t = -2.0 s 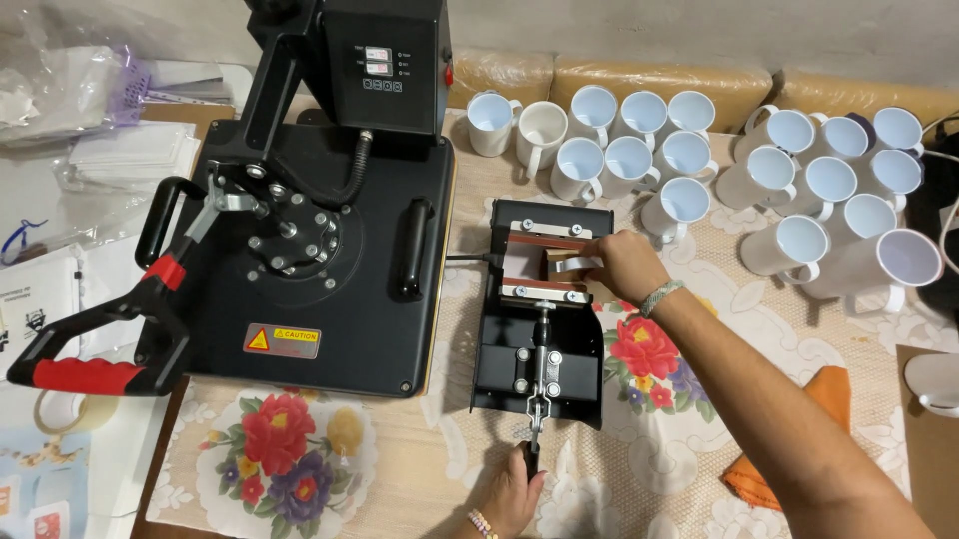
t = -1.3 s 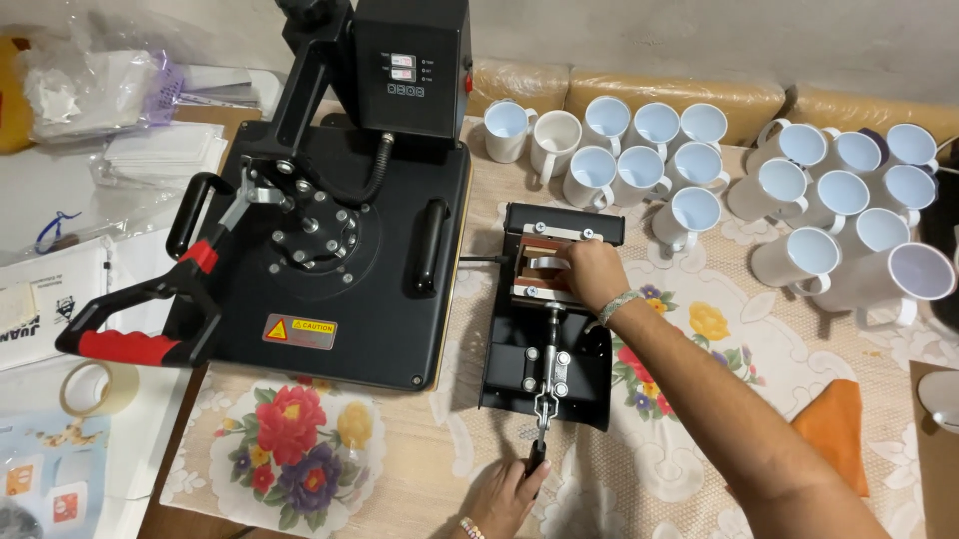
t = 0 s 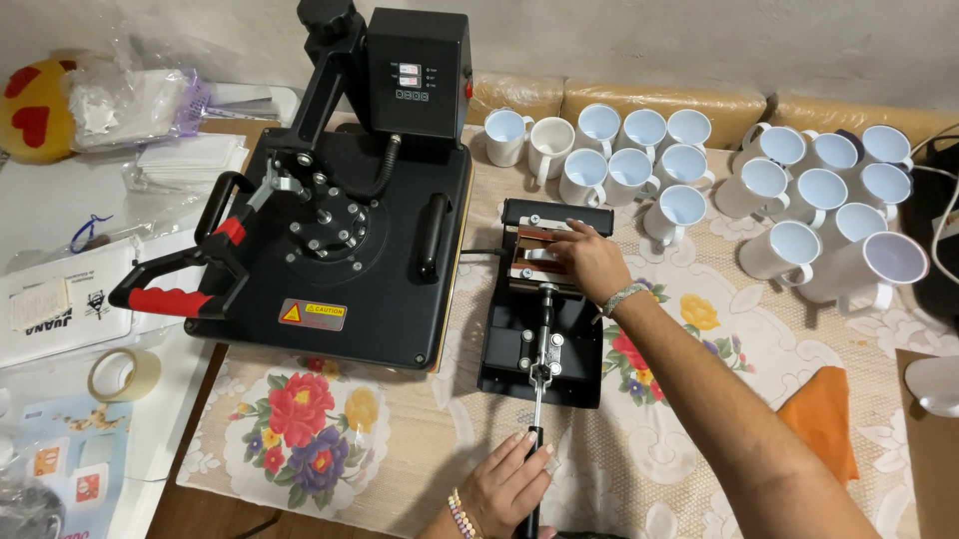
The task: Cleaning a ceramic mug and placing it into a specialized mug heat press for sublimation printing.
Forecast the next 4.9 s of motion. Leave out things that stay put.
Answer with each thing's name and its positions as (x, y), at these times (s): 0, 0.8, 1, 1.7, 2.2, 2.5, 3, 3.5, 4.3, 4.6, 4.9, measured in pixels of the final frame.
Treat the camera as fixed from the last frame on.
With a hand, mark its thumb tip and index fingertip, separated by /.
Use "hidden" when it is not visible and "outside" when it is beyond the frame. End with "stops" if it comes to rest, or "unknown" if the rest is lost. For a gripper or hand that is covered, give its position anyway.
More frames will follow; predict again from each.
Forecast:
black mug press lever handle: (532, 482) (552, 338) (559, 294) (557, 283) (557, 283) (557, 283) (557, 283) (565, 280) (542, 266) (543, 267) (533, 265)
orange cloth: (817, 425) (817, 425) (817, 425) (817, 425) (817, 425) (817, 425) (817, 425) (816, 446) (801, 445) (840, 460) (943, 505)
left hand: (553, 535)/(549, 474) (585, 333)/(550, 352) (591, 290)/(564, 335) (523, 193)/(513, 190) (465, 144)/(422, 102) (462, 140)/(422, 95) (459, 143)/(422, 96) (590, 273)/(562, 233) (563, 259)/(552, 257) (554, 263)/(545, 264) (545, 267)/(538, 262)
right hand: (562, 255)/(549, 251) (589, 233)/(578, 217) (600, 233)/(592, 218) (580, 269)/(583, 238) (611, 292)/(616, 270) (620, 296)/(625, 275) (636, 315)/(640, 294) (765, 419)/(808, 403) (816, 424)/(847, 415) (867, 427)/(871, 426) (900, 457)/(907, 441)

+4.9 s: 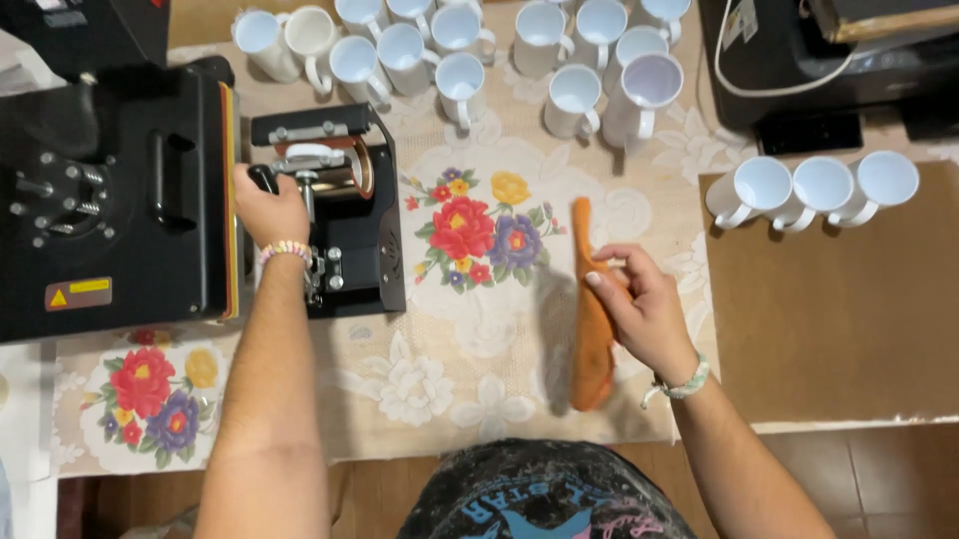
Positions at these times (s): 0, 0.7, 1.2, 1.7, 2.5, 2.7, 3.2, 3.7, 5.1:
black mug press lever handle: (265, 183) (262, 183) (265, 181) (268, 184) (267, 183) (272, 187) (283, 182) stops
orange cloth: (593, 311) (542, 310) (541, 314) (533, 304) (528, 281) (509, 283) (500, 282) (341, 278) (340, 282)
left hand: (279, 182)/(264, 178) (275, 181)/(267, 179) (275, 182)/(267, 181) (278, 185)/(265, 179) (278, 184)/(265, 180) (281, 185)/(269, 181) (291, 181)/(276, 168) stops
right hand: (596, 278)/(601, 261) (589, 344)/(613, 324) (623, 355)/(606, 335) (598, 312)/(595, 319) (568, 282)/(579, 280) (502, 303)/(522, 300) (497, 288)/(517, 298) (372, 253)/(383, 271) (367, 248)/(397, 242)

